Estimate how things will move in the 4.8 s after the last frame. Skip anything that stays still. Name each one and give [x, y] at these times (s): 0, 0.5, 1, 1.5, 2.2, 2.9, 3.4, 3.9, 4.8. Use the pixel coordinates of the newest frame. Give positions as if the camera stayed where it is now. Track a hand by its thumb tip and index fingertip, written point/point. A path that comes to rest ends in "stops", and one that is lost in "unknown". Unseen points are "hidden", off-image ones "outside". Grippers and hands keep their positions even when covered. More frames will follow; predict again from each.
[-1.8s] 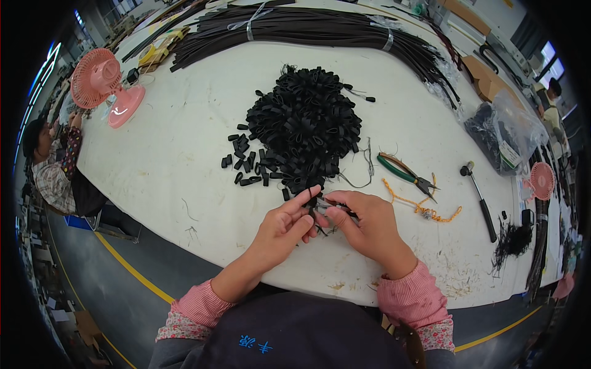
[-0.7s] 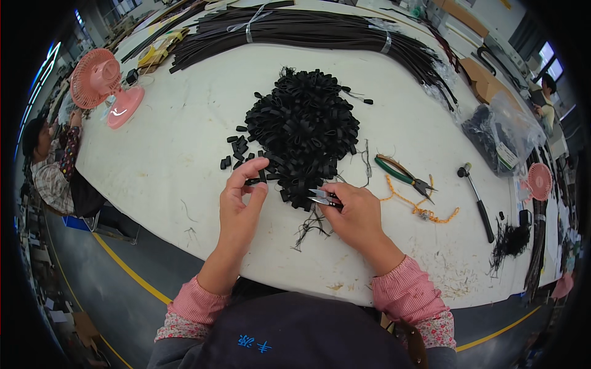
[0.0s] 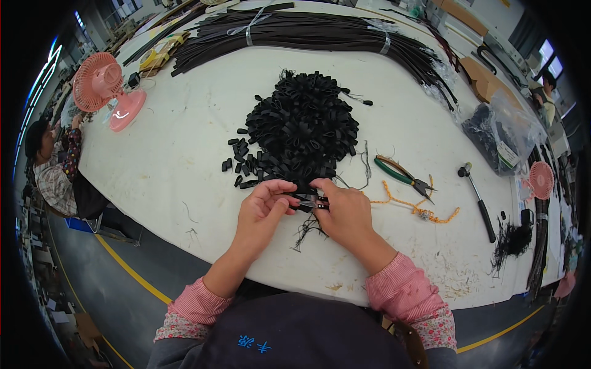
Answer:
metal thread snips: [313, 202] [346, 207] [331, 223] [325, 215] [316, 214] [330, 213] [327, 203] [335, 214] [322, 212]
black fabric loop: hidden [307, 206] [314, 216] [308, 212] [310, 214] [307, 215] hidden hidden hidden
left hand: [286, 199]/[291, 185] [296, 210]/[302, 199] [312, 221]/[320, 207] [311, 220]/[314, 193] [314, 222]/[318, 196] [301, 214]/[318, 195] [262, 185]/[265, 170] [306, 214]/[315, 208] [312, 219]/[315, 190]
right hand: [317, 208]/[316, 188] [332, 211]/[334, 208] [319, 227]/[321, 215] [328, 221]/[328, 209] [325, 220]/[323, 210] [324, 214]/[320, 205] [317, 210]/[327, 193] [326, 221]/[332, 207] [327, 218]/[328, 206]

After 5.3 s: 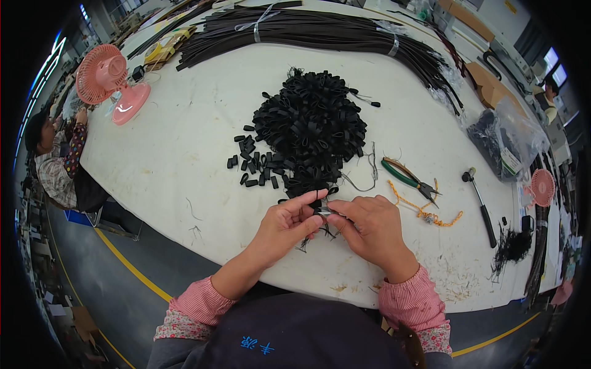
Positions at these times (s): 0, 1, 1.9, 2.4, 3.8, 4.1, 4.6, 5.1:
metal thread snips: [329, 212] [337, 214] [337, 196] [343, 214] [345, 209] [340, 212] [348, 201] [333, 196]
black fabric loop: [315, 212] [313, 215] [273, 201] [250, 193] stops
black fabric loop: hidden hidden hidden [323, 209] [316, 209] [314, 215] [313, 215] hidden
right hand: [333, 217]/[335, 207] [330, 217]/[331, 205] [340, 200]/[341, 187] [327, 215]/[328, 209] [335, 213]/[336, 202] [331, 216]/[331, 206] [334, 204]/[336, 199] [333, 200]/[336, 191]

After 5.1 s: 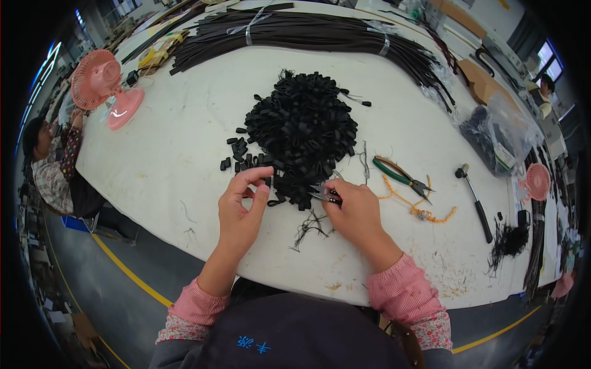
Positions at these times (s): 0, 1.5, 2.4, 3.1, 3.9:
metal thread snips: [326, 196] [333, 209] [340, 206] [316, 211] [331, 211]
left hand: [265, 189]/[268, 172] [310, 211]/[315, 197] [309, 211]/[315, 189] [316, 218]/[317, 189] [303, 210]/[318, 187]
right hand: [326, 199]/[328, 191] [321, 208]/[321, 204] [336, 206]/[337, 193] [325, 216]/[324, 204] [323, 211]/[320, 203]

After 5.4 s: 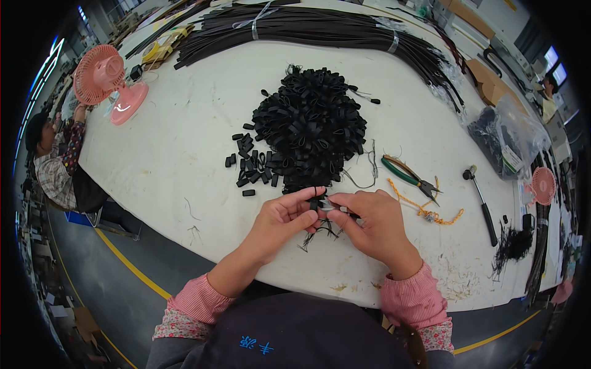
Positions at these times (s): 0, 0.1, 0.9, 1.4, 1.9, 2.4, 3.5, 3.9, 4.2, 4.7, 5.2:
metal thread snips: [338, 208] [333, 210] [322, 207] [338, 209] [353, 202] [343, 201] [331, 209] [320, 212] [341, 206] [336, 213] [341, 201]
black fabric loop: hidden hidden hidden hidden hidden hidden [311, 206] [315, 211] [313, 209] [312, 216] [271, 178]
left hand: [315, 214]/[322, 190] [317, 215]/[322, 190] [318, 219]/[326, 193] [306, 212]/[324, 188] [302, 209]/[317, 186] [267, 186]/[264, 161] [311, 212]/[316, 190] [317, 219]/[322, 196] [312, 216]/[320, 193] [304, 213]/[322, 193] [267, 180]/[272, 161]
right hand: [333, 214]/[338, 201] [332, 214]/[334, 202] [330, 213]/[332, 204] [330, 210]/[327, 203] [334, 202]/[335, 194] [335, 204]/[343, 198] [330, 216]/[333, 202] [328, 217]/[328, 207] [333, 211]/[333, 200] [327, 215]/[325, 205] [328, 203]/[338, 192]

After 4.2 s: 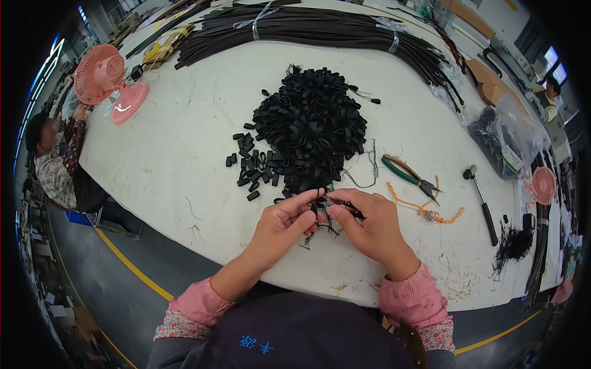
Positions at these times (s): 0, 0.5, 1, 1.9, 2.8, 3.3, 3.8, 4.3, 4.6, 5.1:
metal thread snips: [342, 206] [336, 212] [342, 201] [339, 219] [325, 206] [347, 207] [363, 196] [347, 204] [366, 188] [333, 209]
black fabric loop: [314, 208] [312, 215] [272, 177] hidden hidden hidden hidden hidden hidden hidden
tangle of black thread scraps: [320, 230] [320, 230] [320, 230] [319, 228] [392, 206] [392, 206] [392, 206] [392, 206] hidden hidden
left hand: [313, 215]/[321, 192] [305, 213]/[323, 193] [269, 179]/[273, 160] [302, 202]/[310, 195] [296, 199]/[305, 189] [318, 206]/[327, 200] [318, 206]/[324, 198] [321, 213]/[325, 190] stops
right hand: [334, 211]/[334, 199] [328, 214]/[326, 205] [329, 203]/[339, 192] [336, 214]/[342, 202] [330, 210]/[331, 191] [331, 208]/[331, 204] [348, 203]/[355, 188] [328, 199]/[327, 198] [360, 192]/[366, 183] [335, 215]/[334, 202]

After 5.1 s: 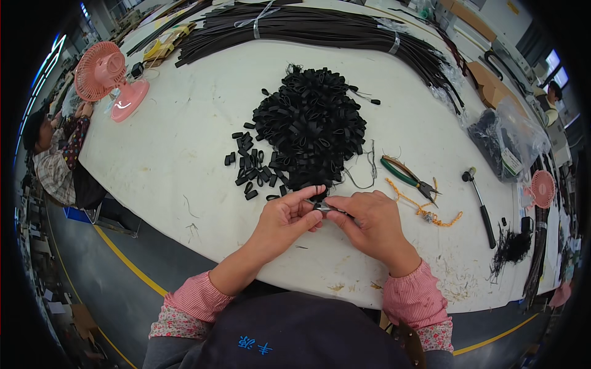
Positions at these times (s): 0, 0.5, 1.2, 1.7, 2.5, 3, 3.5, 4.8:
metal thread snips: [331, 209] [321, 207] [336, 209] [341, 197] [336, 215] [367, 189] [331, 210] [340, 212]
black fabric loop: [318, 208] [318, 208] [313, 210] [282, 184] hidden hidden hidden hidden
black fabric loop: hidden hidden hidden hidden [320, 200] [314, 202] [319, 209] [318, 217]
left hand: [318, 215]/[321, 188] [319, 215]/[323, 189] [309, 209]/[323, 188] [279, 186]/[286, 169] [316, 203]/[325, 198] [318, 210]/[321, 189] [321, 219]/[323, 193] [311, 214]/[330, 193]
right hand: [332, 216]/[332, 202] [330, 213]/[330, 203] [328, 210]/[325, 200] [332, 200]/[339, 189] [323, 217]/[329, 210] [356, 194]/[361, 184] [333, 216]/[333, 205] [331, 215]/[330, 207]

